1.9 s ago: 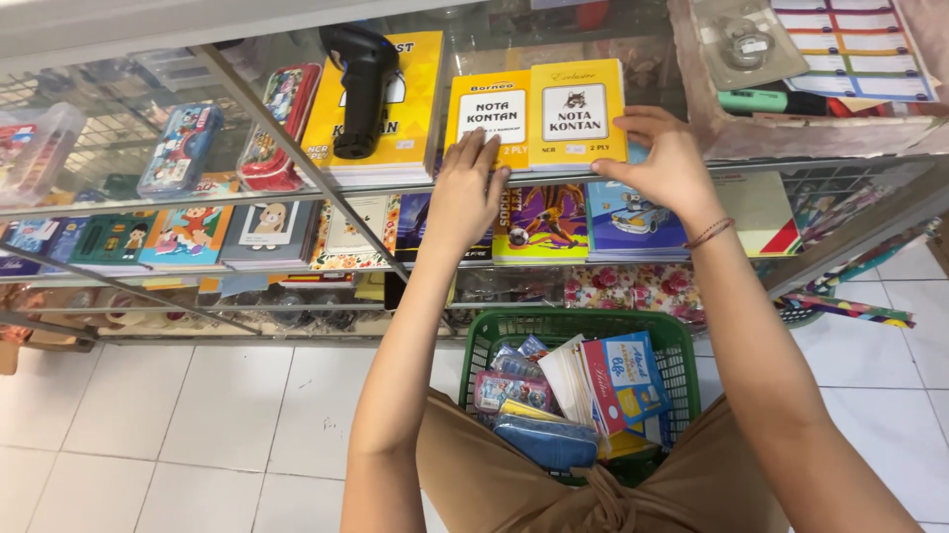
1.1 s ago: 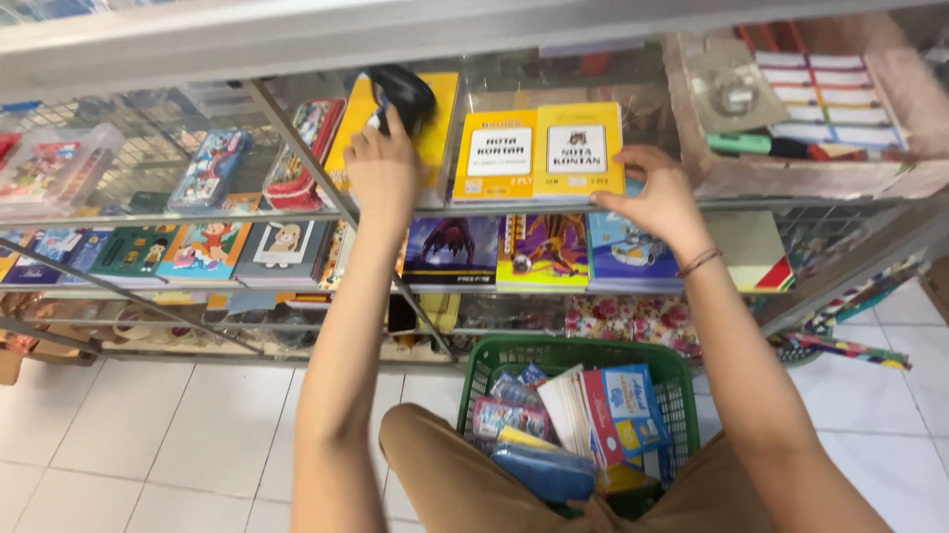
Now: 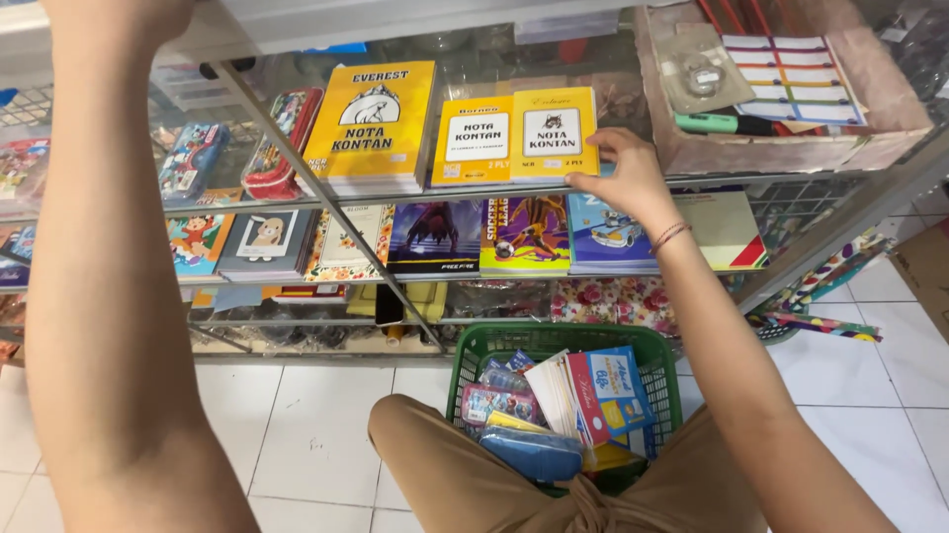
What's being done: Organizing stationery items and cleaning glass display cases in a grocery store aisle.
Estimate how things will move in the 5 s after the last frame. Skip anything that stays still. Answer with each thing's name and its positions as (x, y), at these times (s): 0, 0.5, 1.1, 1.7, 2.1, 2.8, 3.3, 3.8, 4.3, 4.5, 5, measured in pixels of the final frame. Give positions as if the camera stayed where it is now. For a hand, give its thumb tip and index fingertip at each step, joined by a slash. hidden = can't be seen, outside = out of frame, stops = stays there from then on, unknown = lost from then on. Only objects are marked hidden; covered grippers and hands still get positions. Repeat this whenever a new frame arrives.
stack of large yellow Everest receipt books: (371, 123) (371, 123) (377, 133) (386, 136) (385, 137) (376, 122) (382, 114) (384, 111) (383, 120) (377, 118) (372, 123)
right hand: (571, 178)/(590, 139) (565, 189)/(583, 149) (411, 214)/(411, 132) (426, 218)/(416, 133) (427, 207)/(418, 136) (399, 194)/(381, 154) (373, 175)/(338, 178) (383, 181)/(355, 188) (385, 188)/(353, 170) (377, 179)/(342, 148) (374, 112)/(427, 55)

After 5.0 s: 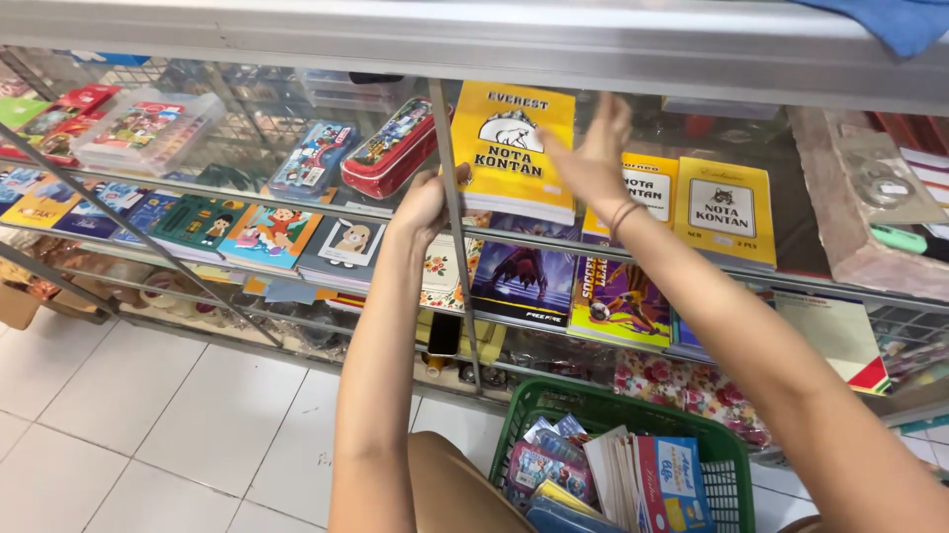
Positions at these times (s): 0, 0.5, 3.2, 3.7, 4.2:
stack of large yellow Everest receipt books: (512, 145) (531, 142) outside stops
blue cleaning cloth: (882, 21) (882, 21) (569, 166) (568, 150) (537, 206)
left hand: (462, 165)/(474, 171) (457, 151)/(479, 159) (571, 160)/(577, 145) (568, 147)/(576, 140) (531, 205)/(532, 196)
right hand: (536, 136)/(602, 94) (572, 144)/(583, 139) unknown

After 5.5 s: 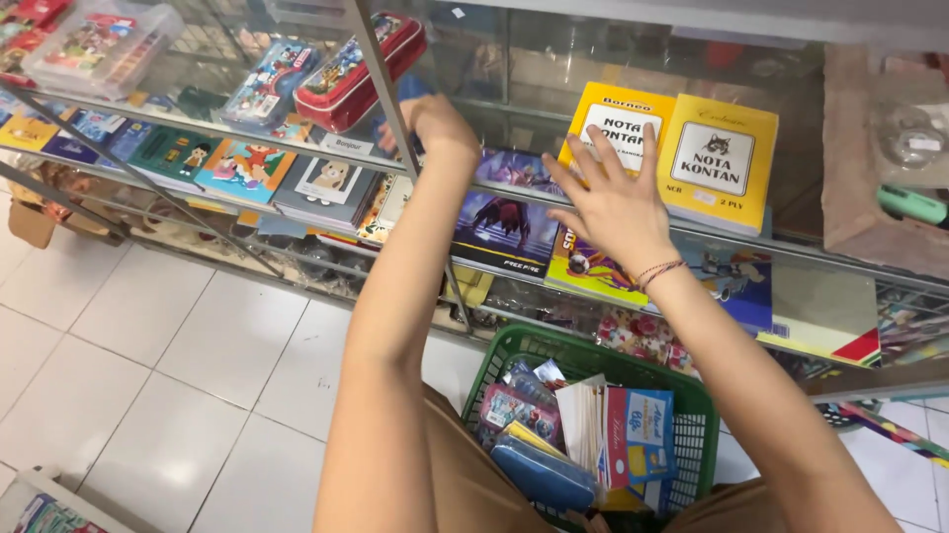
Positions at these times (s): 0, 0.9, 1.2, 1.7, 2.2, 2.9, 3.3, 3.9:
blue cleaning cloth: (403, 113) (508, 183) (576, 191) (819, 276) (846, 264) (750, 251) (341, 41) (399, 149)
left hand: (426, 115)/(395, 109) (509, 205)/(504, 184) (577, 214)/(575, 194) (804, 285)/(823, 268) (834, 290)/(861, 275) (751, 274)/(782, 262) (341, 62)/(289, 38) (396, 173)/(385, 139)
right hand: (552, 211)/(550, 153) (555, 200)/(554, 139) (667, 265)/(672, 216) outside outside/(867, 532) outside (874, 257)/(927, 198) (872, 251)/(909, 223)

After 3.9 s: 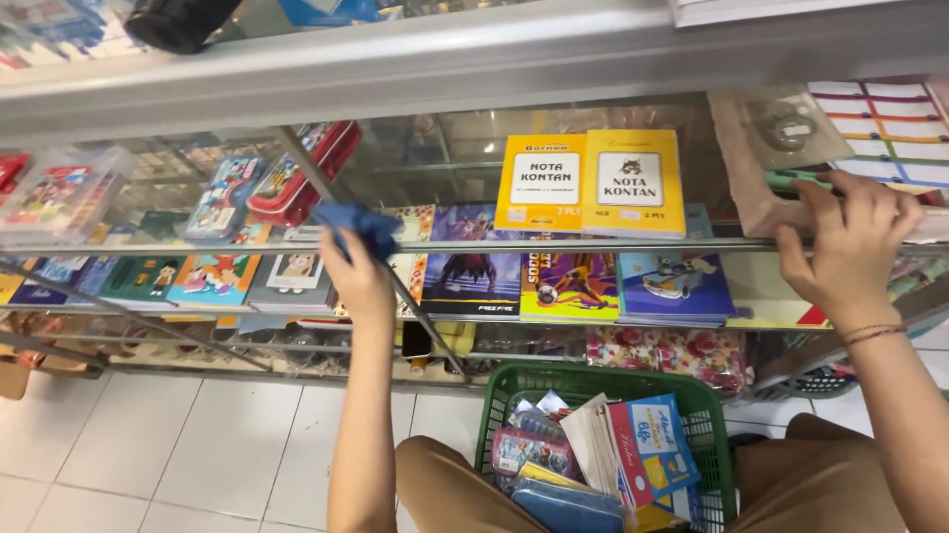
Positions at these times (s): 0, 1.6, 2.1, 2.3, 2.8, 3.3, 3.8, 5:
blue cleaning cloth: (359, 228) (357, 228) outside outside outside stops
dark red checked cloth: hidden hidden hidden hidden outside (424, 241) (434, 189) (412, 232)
left hand: (360, 250)/(344, 223) (374, 276)/(379, 243) (294, 46)/outside outside (778, 470)/(795, 322) (488, 255)/(452, 210) (480, 181)/(462, 150) (433, 242)/(397, 214)

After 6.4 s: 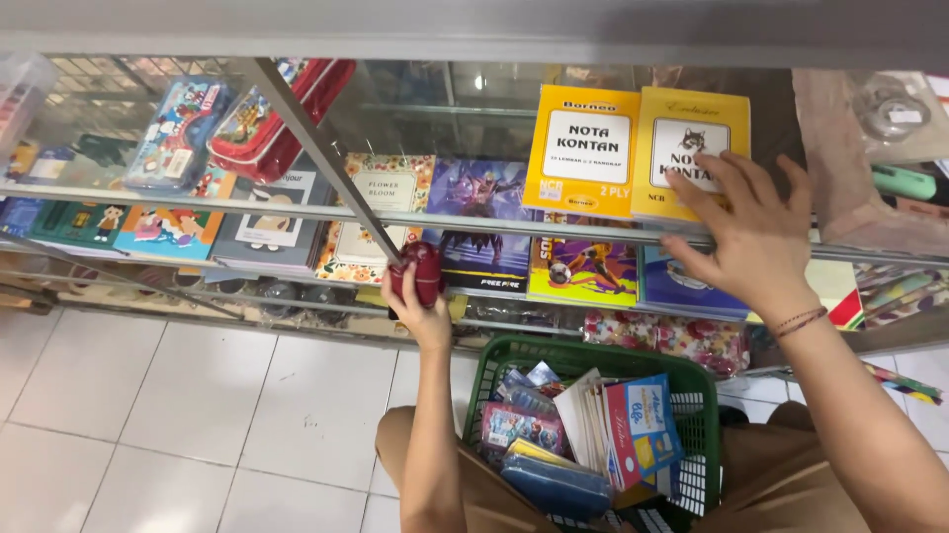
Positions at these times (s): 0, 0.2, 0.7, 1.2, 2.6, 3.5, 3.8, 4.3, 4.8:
stack of large yellow Everest receipt books: hidden hidden hidden hidden outside (674, 389) (455, 418) (423, 469) (412, 497)
dark red checked cloth: (417, 272) (390, 246) (281, 63) (372, 197) hidden hidden hidden hidden hidden
left hand: (437, 281)/(411, 260) (413, 249)/(387, 242) (338, 81)/(269, 18) (393, 237)/(377, 190) unknown
right hand: (666, 237)/(674, 180) (666, 235)/(674, 179) (668, 228)/(676, 175) (665, 233)/(675, 174) outside (756, 500)/(754, 389) (516, 453)/(501, 416) (439, 482)/(434, 444) (438, 495)/(432, 456)

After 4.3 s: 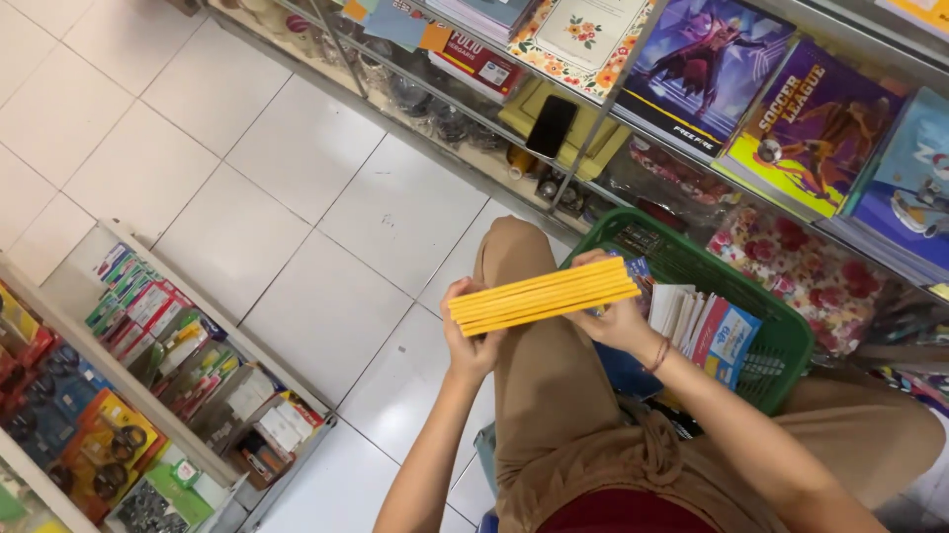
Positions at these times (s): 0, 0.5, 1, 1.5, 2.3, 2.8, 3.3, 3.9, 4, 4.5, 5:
stack of large yellow Everest receipt books: (543, 295) (513, 317) (518, 322) (527, 330) (932, 125) outside outside outside outside outside outside
left hand: (509, 322)/(466, 282) (498, 331)/(464, 294) (507, 336)/(470, 299) (515, 343)/(494, 315) (795, 211)/(794, 106) outside outside outside outside outside outside
right hand: (561, 309)/(578, 272) (546, 322)/(561, 286) (546, 326)/(566, 291) (558, 329)/(567, 298) (812, 254)/(839, 221) outside outside outside outside outside/(929, 7) (837, 25)/outside

